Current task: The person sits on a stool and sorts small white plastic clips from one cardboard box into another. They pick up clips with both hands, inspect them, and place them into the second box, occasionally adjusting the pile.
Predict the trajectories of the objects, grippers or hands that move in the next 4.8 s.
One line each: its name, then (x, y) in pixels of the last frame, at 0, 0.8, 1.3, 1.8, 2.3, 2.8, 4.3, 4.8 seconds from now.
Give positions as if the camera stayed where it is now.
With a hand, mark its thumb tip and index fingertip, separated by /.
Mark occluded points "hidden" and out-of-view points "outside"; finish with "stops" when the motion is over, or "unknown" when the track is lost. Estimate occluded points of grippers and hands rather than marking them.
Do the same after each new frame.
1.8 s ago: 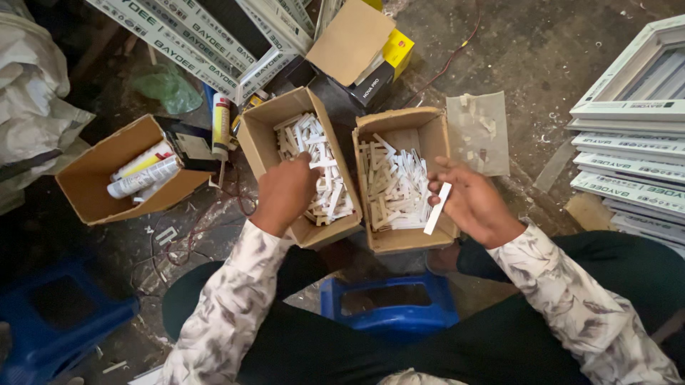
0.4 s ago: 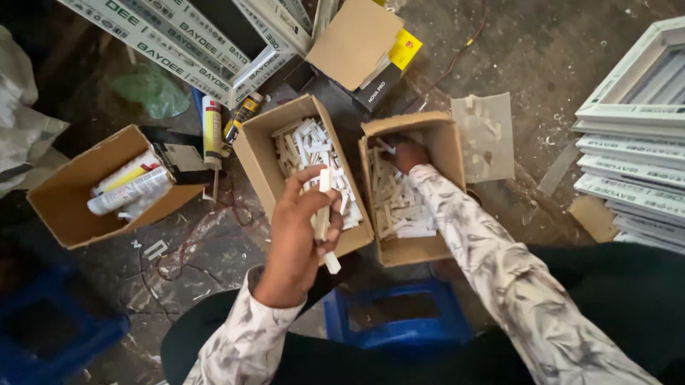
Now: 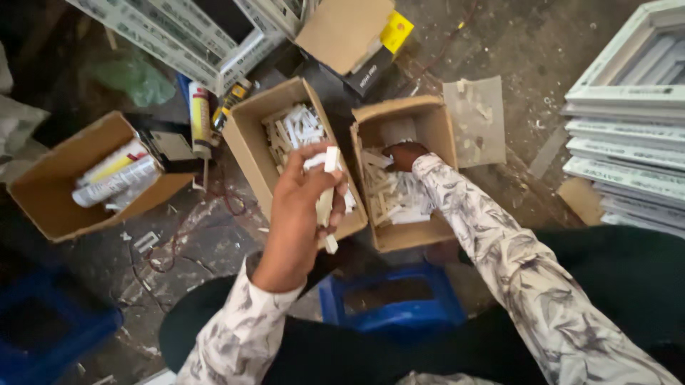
white plastic clip: (327, 184) (347, 182) (342, 180) (342, 178) (361, 166) (383, 161) (384, 164) (392, 174)
white plastic clip: hidden hidden hidden hidden (420, 147) (409, 184) (421, 179) (422, 188)
left hand: (334, 172)/(335, 148) (352, 174)/(352, 147) (347, 171)/(348, 147) (345, 169)/(351, 146) (363, 154)/(373, 162) (377, 161)/(393, 164) (379, 160)/(388, 167) (382, 170)/(390, 179)
right hand: (376, 176)/(373, 154) (414, 194)/(413, 192) (408, 214)/(415, 207) (374, 176)/(381, 167) (419, 168)/(419, 169) (420, 188)/(404, 179) (423, 192)/(429, 177) (422, 195)/(428, 185)

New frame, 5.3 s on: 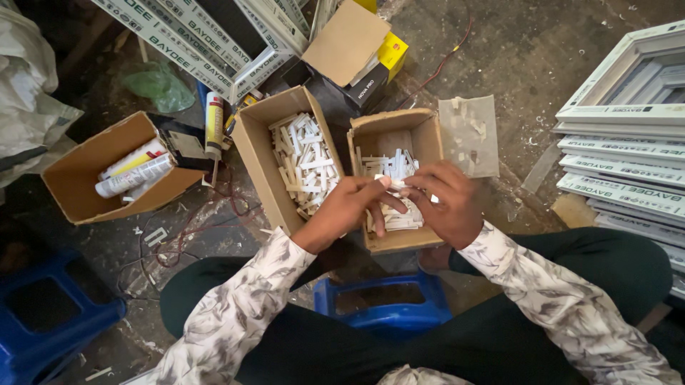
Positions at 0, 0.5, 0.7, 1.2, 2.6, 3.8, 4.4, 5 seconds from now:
white plastic clip: (392, 184) (385, 170) (386, 175) (385, 181) (313, 148) hidden hidden hidden
white plastic clip: (407, 187) (398, 175) (399, 180) (398, 186) (320, 150) hidden hidden hidden
white plastic clip: hidden hidden hidden hidden (421, 204) (373, 175) (334, 174) (306, 177)
left hand: (387, 180)/(399, 203) (362, 156)/(382, 184) (366, 158)/(384, 189) (373, 170)/(385, 199) (327, 154)/(310, 161) (369, 165)/(381, 163) (333, 159)/(345, 136) (306, 162)/(312, 135)
right hand: (406, 193)/(407, 181) (413, 186)/(403, 172) (416, 182)/(397, 182) (413, 190)/(400, 187) (425, 191)/(413, 162) (376, 236)/(367, 225) (418, 182)/(411, 179) (377, 149)/(372, 133)

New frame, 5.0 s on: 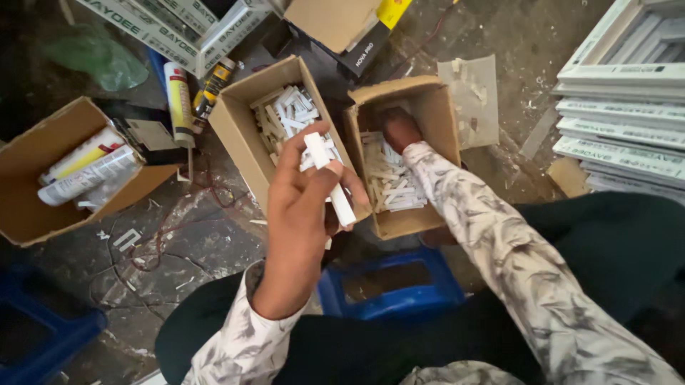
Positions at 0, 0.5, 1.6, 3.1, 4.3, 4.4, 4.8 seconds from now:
white plastic clip: (330, 180) (364, 158) (408, 166) (405, 171) (422, 174) (416, 161) (411, 171)
white plastic clip: hidden hidden (422, 171) (423, 182) (438, 179) (429, 165) (422, 175)
left hand: (331, 162)/(330, 125) (355, 145)/(360, 142) (411, 158)/(411, 167) (401, 166)/(400, 176) (402, 162)/(414, 182) (388, 145)/(404, 167) (393, 158)/(405, 178)
right hand: (375, 122)/(369, 104) (381, 152)/(378, 142) (419, 186)/(418, 175) (430, 194)/(425, 173) (437, 195)/(430, 147) (454, 175)/(420, 157) (436, 178)/(414, 172)

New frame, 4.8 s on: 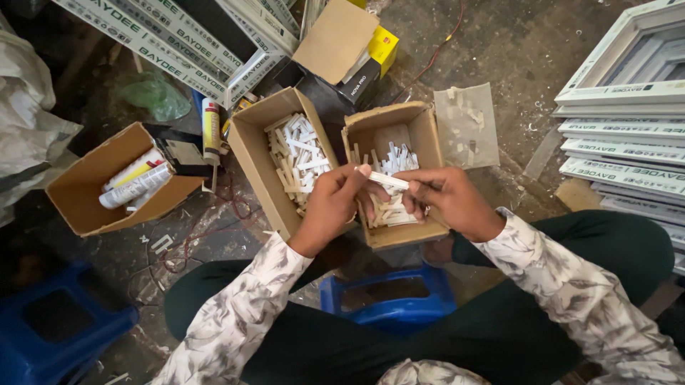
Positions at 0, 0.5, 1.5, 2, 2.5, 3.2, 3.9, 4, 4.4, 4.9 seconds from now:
white plastic clip: (385, 180) (326, 164) hidden hidden hidden hidden hidden hidden hidden hidden
white plastic clip: (396, 183) (330, 166) hidden hidden hidden hidden hidden hidden hidden hidden
white plastic clip: hidden hidden (292, 160) (285, 158) (271, 168) (291, 172) (320, 144) (344, 160) (393, 199) (386, 200)
left hand: (365, 166)/(379, 185) (311, 150)/(301, 170) (281, 153)/(263, 110) (276, 138)/(255, 108) (266, 139)/(257, 112) (287, 135)/(296, 125) (333, 152)/(333, 134) (359, 163)/(356, 149) (386, 190)/(383, 186) (373, 186)/(379, 180)
right hand: (410, 186)/(393, 182) (432, 151)/(418, 148) (393, 216)/(417, 172) (394, 209)/(410, 180) (398, 201)/(397, 181) (391, 199)/(393, 195) (398, 199)/(401, 189) (403, 204)/(408, 193) (399, 199)/(397, 198) (395, 202)/(389, 191)

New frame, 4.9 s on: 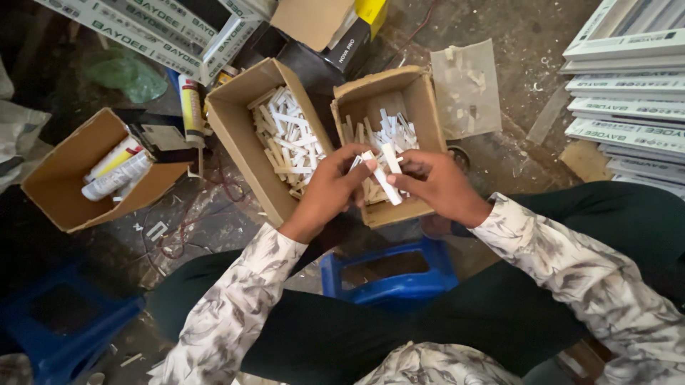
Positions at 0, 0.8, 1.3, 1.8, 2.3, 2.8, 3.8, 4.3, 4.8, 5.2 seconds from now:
white plastic clip: (382, 179) (360, 180) (356, 197) (352, 180) (353, 174) (349, 181) (356, 196) (341, 184) (344, 192) hidden
white plastic clip: (392, 159) (394, 178) (389, 187) (391, 165) (390, 167) (388, 163) (384, 159) (375, 146) (383, 154) (370, 152)
left hand: (368, 164)/(374, 157) (365, 167)/(364, 158) (375, 159)/(380, 159) (361, 142)/(364, 136) (361, 141)/(361, 134) (365, 144)/(364, 137) (370, 153)/(371, 151) (357, 139)/(353, 135) (369, 151)/(362, 139) (351, 151)/(350, 145)
right hand: (392, 180)/(385, 168) (393, 193)/(386, 183) (389, 195)/(386, 182) (397, 175)/(397, 164) (397, 176)/(402, 167) (397, 174)/(403, 168) (395, 168)/(389, 144) (397, 155)/(376, 141) (407, 166)/(388, 153) (408, 157)/(391, 150)

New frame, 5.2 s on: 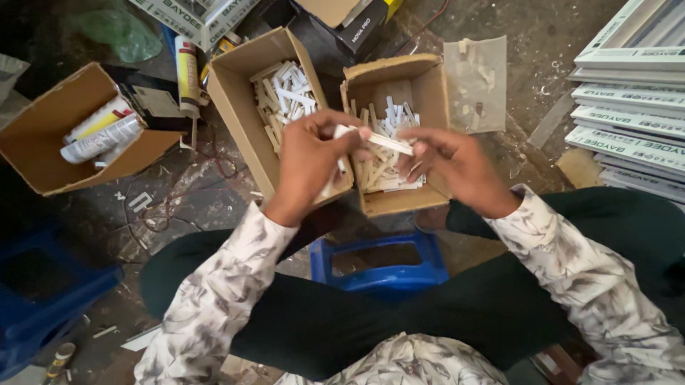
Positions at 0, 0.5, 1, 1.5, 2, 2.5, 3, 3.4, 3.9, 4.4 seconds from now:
white plastic clip: hidden hidden hidden hidden hidden hidden (343, 162) (356, 147) (365, 157) (373, 154)
white plastic clip: hidden hidden hidden hidden hidden hidden (417, 155) (405, 152) (388, 153) (385, 163)
left hand: (361, 137)/(359, 131) (292, 148)/(295, 141) (295, 150)/(298, 147) (293, 154)/(296, 152) (301, 154)/(305, 151) (315, 141)/(311, 131) (350, 123)/(361, 118) (358, 141)/(365, 119) (366, 136)/(367, 135) (360, 128)/(363, 135)
right hand: (419, 149)/(401, 140) (571, 343)/(544, 334) unknown

